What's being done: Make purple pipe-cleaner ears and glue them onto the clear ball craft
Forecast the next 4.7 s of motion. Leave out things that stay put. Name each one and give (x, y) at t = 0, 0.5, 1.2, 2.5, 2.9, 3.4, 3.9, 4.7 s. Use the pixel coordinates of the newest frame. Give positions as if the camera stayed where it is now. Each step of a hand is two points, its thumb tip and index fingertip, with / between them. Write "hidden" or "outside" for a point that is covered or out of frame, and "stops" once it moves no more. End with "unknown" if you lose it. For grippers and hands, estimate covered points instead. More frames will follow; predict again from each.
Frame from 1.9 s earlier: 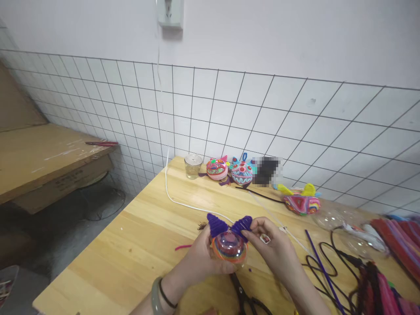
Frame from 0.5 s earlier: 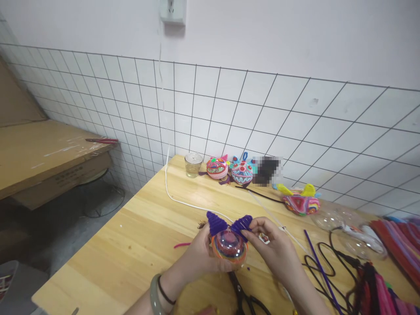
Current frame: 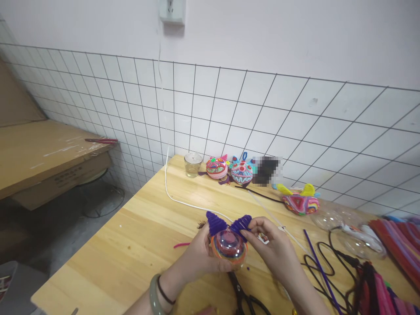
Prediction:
right hand: (244, 230)/(248, 232) (244, 229)/(247, 232) (243, 230)/(247, 233) (243, 230)/(247, 232) (244, 229)/(254, 235) (244, 229)/(256, 234) (245, 229)/(254, 235) (251, 224)/(249, 211)

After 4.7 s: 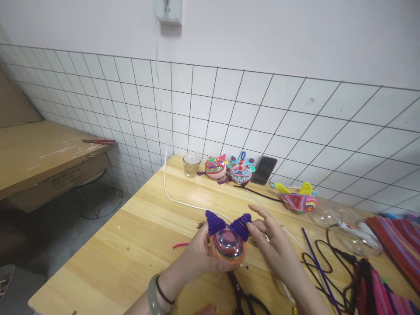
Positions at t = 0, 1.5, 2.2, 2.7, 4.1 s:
clear ball craft with rainbow pipe cleaners and purple ears: (228, 243) (229, 245) (224, 237) (221, 233) (218, 228)
left hand: (237, 268)/(231, 224) (237, 272)/(232, 225) (225, 251)/(223, 217) (215, 234)/(219, 216) (215, 239)/(213, 220)
right hand: (250, 223)/(248, 210) (246, 223)/(243, 212) (246, 220)/(240, 216) (244, 229)/(232, 222) (232, 263)/(232, 223)

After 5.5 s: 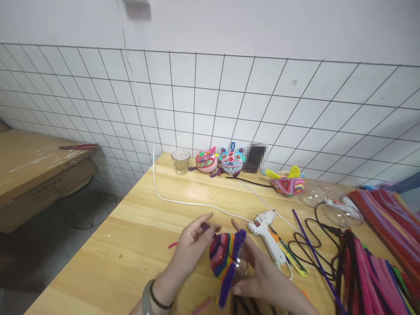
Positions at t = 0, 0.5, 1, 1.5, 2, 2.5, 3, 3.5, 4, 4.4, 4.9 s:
clear ball craft with rainbow pipe cleaners and purple ears: (228, 258) (237, 237) (226, 234) (234, 251) (238, 259) (233, 248) (230, 243) (230, 242) (229, 243) (225, 235) (227, 236)
left hand: (215, 227)/(214, 215) (223, 246)/(218, 216) (223, 239)/(221, 221) (224, 247)/(229, 232) (230, 258)/(234, 234) (224, 247)/(228, 227) (221, 242)/(225, 225) (221, 243)/(226, 225) (221, 243)/(225, 224) (216, 235)/(219, 219) (221, 235)/(223, 222)
right hand: (231, 291)/(233, 221) (234, 241)/(247, 212) (238, 242)/(242, 217) (260, 226)/(251, 236) (256, 230)/(252, 245) (252, 229)/(245, 241) (250, 231)/(246, 243) (248, 232)/(243, 242) (247, 232)/(243, 241) (248, 230)/(238, 226) (231, 248)/(227, 230)

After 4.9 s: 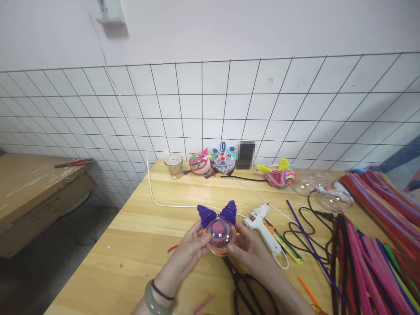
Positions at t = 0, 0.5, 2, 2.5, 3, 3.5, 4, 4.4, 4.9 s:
clear ball craft with rainbow pipe cleaners and purple ears: (220, 234) (216, 231) (183, 206) stops
left hand: (213, 234)/(216, 221) (217, 243)/(216, 219) (176, 209)/(180, 204) stops
right hand: (224, 245)/(221, 228) (227, 240)/(218, 227) (234, 231)/(235, 262) (238, 230)/(228, 249) (225, 236)/(225, 247) (225, 234)/(227, 257) stops

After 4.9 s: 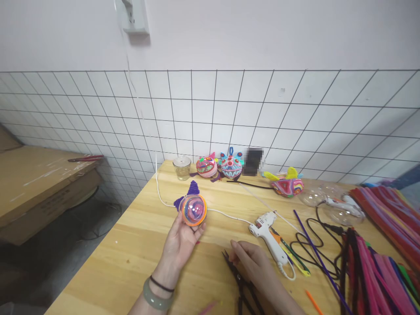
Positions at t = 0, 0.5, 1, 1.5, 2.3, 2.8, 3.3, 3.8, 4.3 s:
clear ball craft with rainbow pipe cleaners and purple ears: (193, 208) (195, 209) (195, 209) (195, 210) (196, 209) (197, 211) (197, 211) (198, 211) (204, 218)
left hand: (185, 210)/(190, 205) (187, 211)/(192, 207) (187, 212)/(192, 208) (188, 212)/(193, 207) (187, 212)/(193, 208) (188, 212)/(193, 207) (188, 212)/(194, 207) (188, 211)/(194, 207) (205, 221)/(204, 214)
right hand: (230, 240)/(230, 263) (230, 240)/(231, 264) (229, 241)/(230, 265) (229, 242)/(230, 266) (229, 242)/(231, 266) (229, 243)/(231, 267) (229, 243)/(232, 266) (229, 243)/(231, 266) (227, 250)/(225, 254)

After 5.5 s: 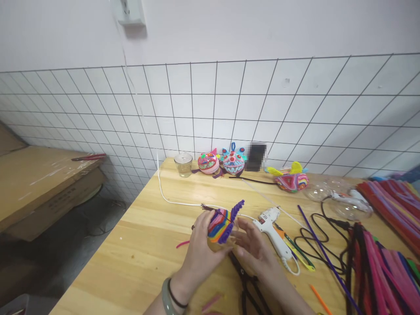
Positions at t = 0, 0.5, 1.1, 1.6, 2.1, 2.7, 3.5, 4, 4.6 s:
clear ball craft with rainbow pipe cleaners and purple ears: (221, 228) (240, 228) (247, 245) (249, 232) (240, 228) (238, 227) (237, 226) (230, 223) (224, 226)
left hand: (227, 248)/(214, 212) (222, 244)/(208, 210) (229, 240)/(228, 223) (216, 225)/(212, 210) (234, 249)/(231, 222) (231, 245)/(230, 222) (233, 248)/(228, 220) (233, 242)/(224, 217) (232, 240)/(224, 219)
right hand: (238, 245)/(237, 223) (252, 229)/(236, 217) (264, 232)/(244, 229) (267, 222)/(248, 221) (252, 226)/(241, 215) (251, 226)/(239, 216) (253, 225)/(237, 215) (246, 229)/(238, 215) (239, 238)/(235, 215)

